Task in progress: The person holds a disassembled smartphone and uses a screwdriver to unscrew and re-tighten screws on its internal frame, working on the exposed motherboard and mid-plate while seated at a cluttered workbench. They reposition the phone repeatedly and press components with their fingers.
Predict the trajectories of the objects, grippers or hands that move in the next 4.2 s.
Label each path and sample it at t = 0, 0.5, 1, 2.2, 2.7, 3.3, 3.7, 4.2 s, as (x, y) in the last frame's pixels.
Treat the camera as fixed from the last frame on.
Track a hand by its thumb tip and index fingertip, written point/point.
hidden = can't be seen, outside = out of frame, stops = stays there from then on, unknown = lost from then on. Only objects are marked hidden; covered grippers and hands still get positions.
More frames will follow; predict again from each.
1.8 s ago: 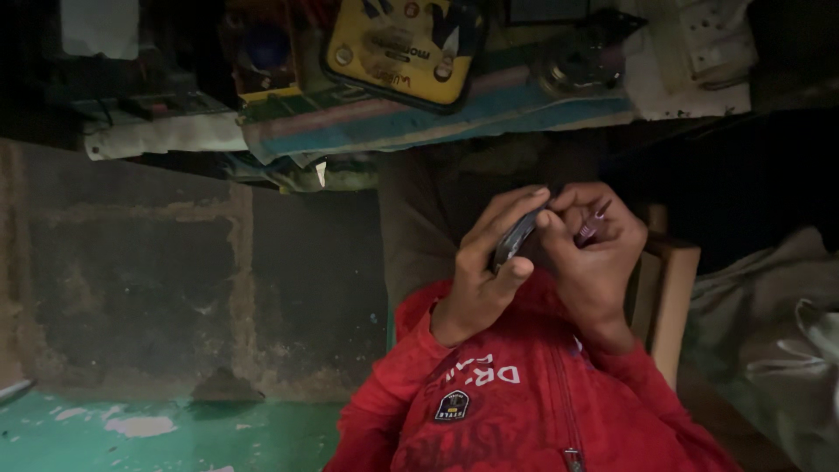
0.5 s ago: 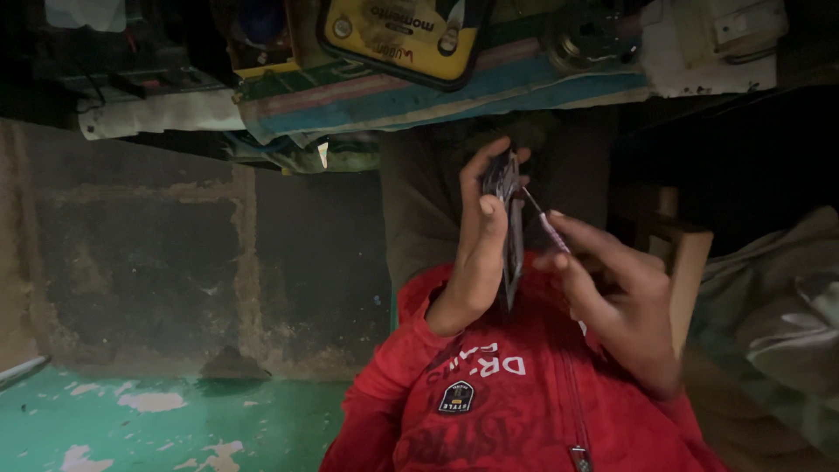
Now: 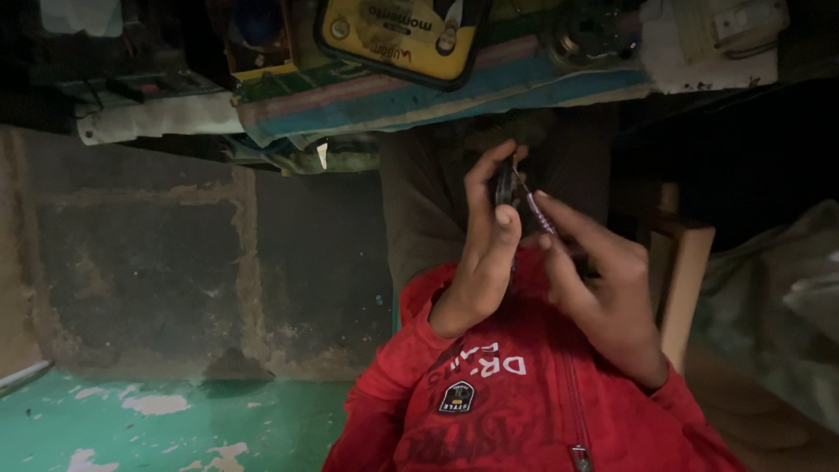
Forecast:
disassembled smartphone frame: (507, 190) (494, 211) (503, 232) (489, 247) (518, 249) (535, 258) (548, 255) (556, 257)
purple precision screwdriver: (541, 218) (516, 231) (588, 226) (750, 239) (730, 269) (731, 226) (731, 202) (661, 327)
left hand: (498, 216)/(501, 148) (510, 235)/(482, 161) (470, 247)/(480, 167) (408, 195)/(479, 154) (443, 183)/(519, 156) (468, 192)/(546, 172) (480, 187)/(562, 168) (491, 196)/(574, 175)
right hand: (549, 245)/(541, 195) (517, 250)/(513, 211) (591, 251)/(599, 208) (743, 261)/(756, 228) (742, 273)/(713, 250) (583, 222)/(592, 209) (702, 208)/(713, 187) (638, 331)/(632, 301)

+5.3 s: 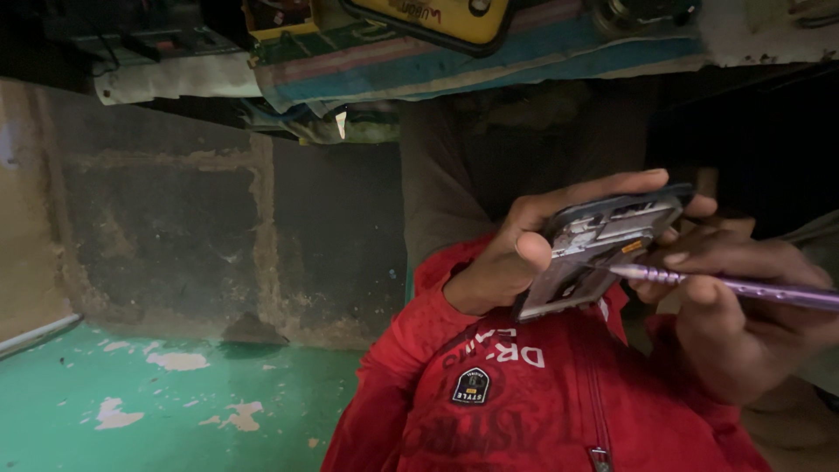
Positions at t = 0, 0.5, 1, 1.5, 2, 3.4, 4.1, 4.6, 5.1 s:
disassembled smartphone frame: (596, 249) (591, 234) (594, 231) (586, 232) (589, 231) (575, 225) stops
purple precision screwdriver: (728, 285) (681, 273) (665, 247) (665, 234) (667, 231) (681, 237) (645, 204) (647, 214) (641, 216)
left hand: (519, 252)/(644, 185) (502, 220)/(620, 150) (518, 213)/(621, 154) (516, 195)/(616, 149) (531, 219)/(632, 159) (560, 174)/(607, 128) (561, 181)/(605, 132) (556, 186)/(613, 137) (545, 184)/(610, 139)
right hand: (702, 278)/(689, 256) (668, 270)/(651, 249) (674, 248)/(642, 244) (667, 226)/(633, 234) (677, 225)/(642, 232) (678, 232)/(658, 242) (664, 188)/(639, 197) (669, 200)/(634, 209) (665, 203)/(634, 212)

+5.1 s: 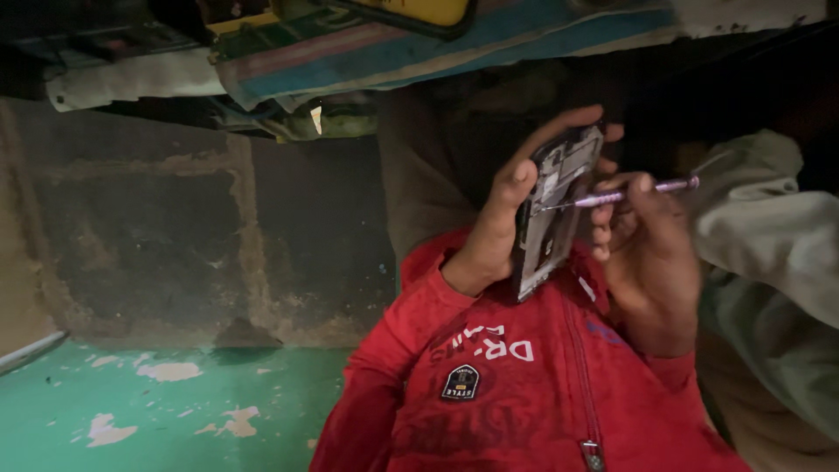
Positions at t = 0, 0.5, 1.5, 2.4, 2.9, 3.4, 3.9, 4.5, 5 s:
disassembled smartphone frame: (557, 210) (553, 212) (583, 176) (565, 163) (554, 171) (558, 172) (551, 186) (559, 197) (584, 186)
purple precision screwdriver: (623, 195) (647, 223) (647, 223) (630, 199) (617, 204) (620, 207) (620, 225) (617, 226) (630, 223)
left hand: (524, 168)/(587, 118) (491, 136)/(578, 103) (541, 170)/(541, 130) (532, 152)/(531, 126) (522, 155)/(523, 137) (537, 156)/(530, 127) (560, 127)/(552, 91) (532, 138)/(532, 116) (559, 125)/(561, 81)
right hand: (645, 181)/(616, 191) (676, 210)/(634, 220) (601, 206)/(609, 195) (586, 184)/(587, 176) (575, 190)/(575, 189) (580, 194)/(579, 187) (578, 208)/(581, 195) (571, 255)/(596, 220) (592, 243)/(613, 210)

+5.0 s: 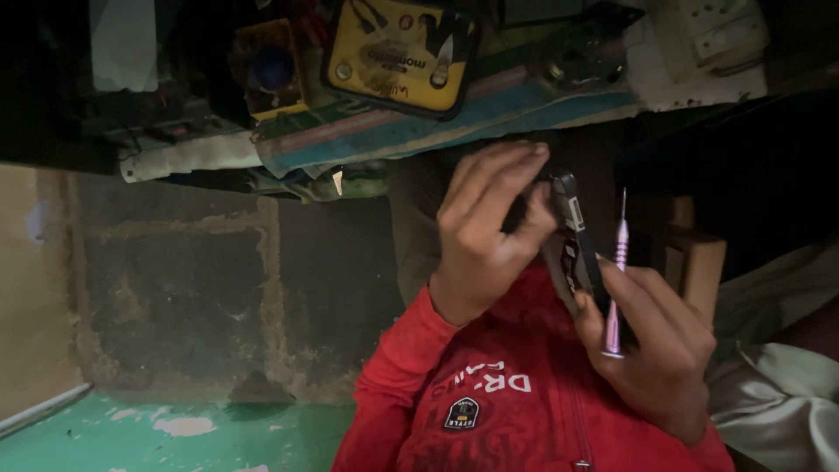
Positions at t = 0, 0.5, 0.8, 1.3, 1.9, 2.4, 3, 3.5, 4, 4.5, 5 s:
disassembled smartphone frame: (572, 239) (575, 237) (528, 159) (530, 178) (523, 178) (584, 193) (465, 244) (471, 223) (472, 221) (508, 157) (520, 153)
purple precision screwdriver: (619, 273) (620, 269) (564, 213) (556, 225) (563, 219) (638, 180) (600, 224) (510, 49) stops
green phone motherboard: (582, 60) (582, 60) (582, 60) (582, 60) (582, 60) (582, 60) (582, 60) (582, 60) (582, 60) (614, 59) (570, 139)
left hand: (543, 186)/(540, 152) (539, 179)/(543, 142) (503, 194)/(501, 94) (491, 167)/(529, 114) (498, 167)/(504, 108) (562, 207)/(544, 158) (468, 238)/(487, 213) (475, 221)/(493, 195) (478, 216)/(494, 193) (508, 154)/(526, 122) (540, 181)/(540, 166)
right hand: (587, 292)/(603, 260) (587, 287)/(605, 256) (528, 240)/(541, 210) (527, 255)/(537, 225) (536, 252)/(550, 219) (635, 213)/(624, 199) (590, 225)/(605, 204) (485, 114)/(496, 79) (562, 99)/(603, 63) (607, 56)/(624, 42) (548, 202)/(564, 183)

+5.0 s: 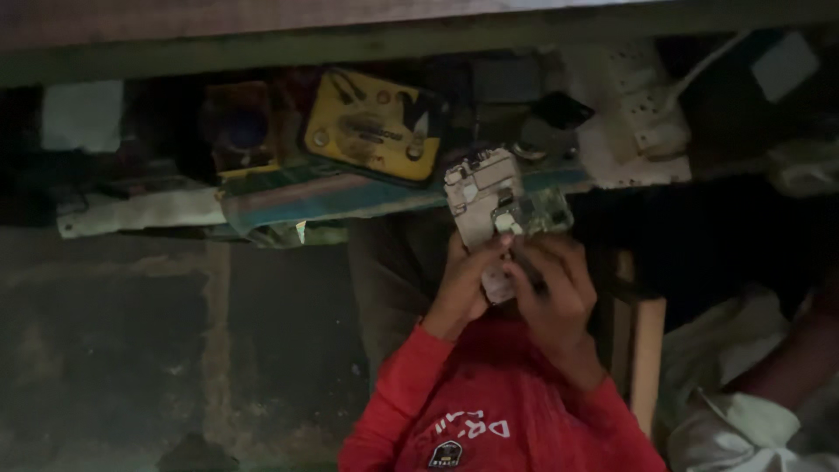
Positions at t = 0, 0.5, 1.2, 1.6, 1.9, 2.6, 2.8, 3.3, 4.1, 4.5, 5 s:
disassembled smartphone frame: (482, 210) (495, 247) (492, 285) (457, 269) (445, 265) (444, 268) (449, 271) (463, 276) (477, 275) (497, 293) (486, 296)
green phone motherboard: (535, 214) (532, 253) (528, 253) (501, 271) (483, 285) (477, 285) (485, 288) (501, 290) (520, 271) (648, 266) (494, 272)
left hand: (502, 237)/(501, 222) (506, 259)/(517, 242) (490, 290)/(523, 255) (466, 276)/(475, 243) (459, 265)/(479, 229) (453, 266)/(472, 232) (457, 273)/(473, 240) (475, 278)/(485, 257) (454, 283)/(476, 241) (437, 275)/(500, 230) (428, 292)/(483, 233)
right hand: (510, 259)/(525, 243) (563, 280)/(578, 222) (554, 280)/(565, 213) (514, 296)/(542, 240) (486, 309)/(523, 261) (537, 281)/(539, 249) (521, 305)/(523, 251) (524, 317)/(488, 243) (475, 310)/(547, 236) (680, 287)/(606, 241) (461, 308)/(532, 237)

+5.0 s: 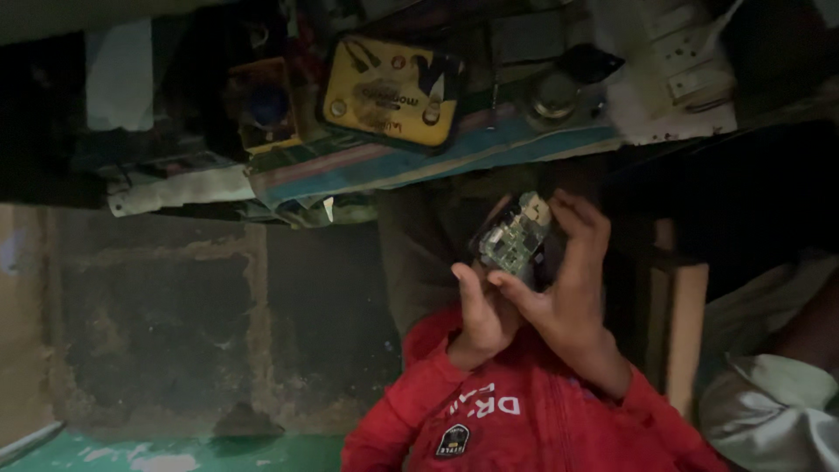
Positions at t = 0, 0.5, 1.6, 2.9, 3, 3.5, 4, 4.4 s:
disassembled smartphone frame: (511, 265) (524, 263) (530, 269) (535, 285) (534, 283) (553, 285) (552, 303) (544, 307)
green phone motherboard: (515, 235) (537, 241) (530, 234) (533, 243) (532, 241) (547, 245) (547, 256) (543, 259)
left hand: (452, 262)/(508, 202) (479, 277)/(531, 203) (509, 264)/(527, 204) (513, 242)/(524, 241) (515, 244)/(525, 241) (546, 272)/(505, 202) (541, 291)/(517, 209) (539, 292)/(518, 209)
right hand: (486, 277)/(558, 202) (505, 284)/(576, 205) (505, 285)/(573, 207) (550, 263)/(573, 232) (550, 264)/(570, 232) (559, 259)/(576, 226) (565, 270)/(571, 238) (557, 283)/(569, 245)

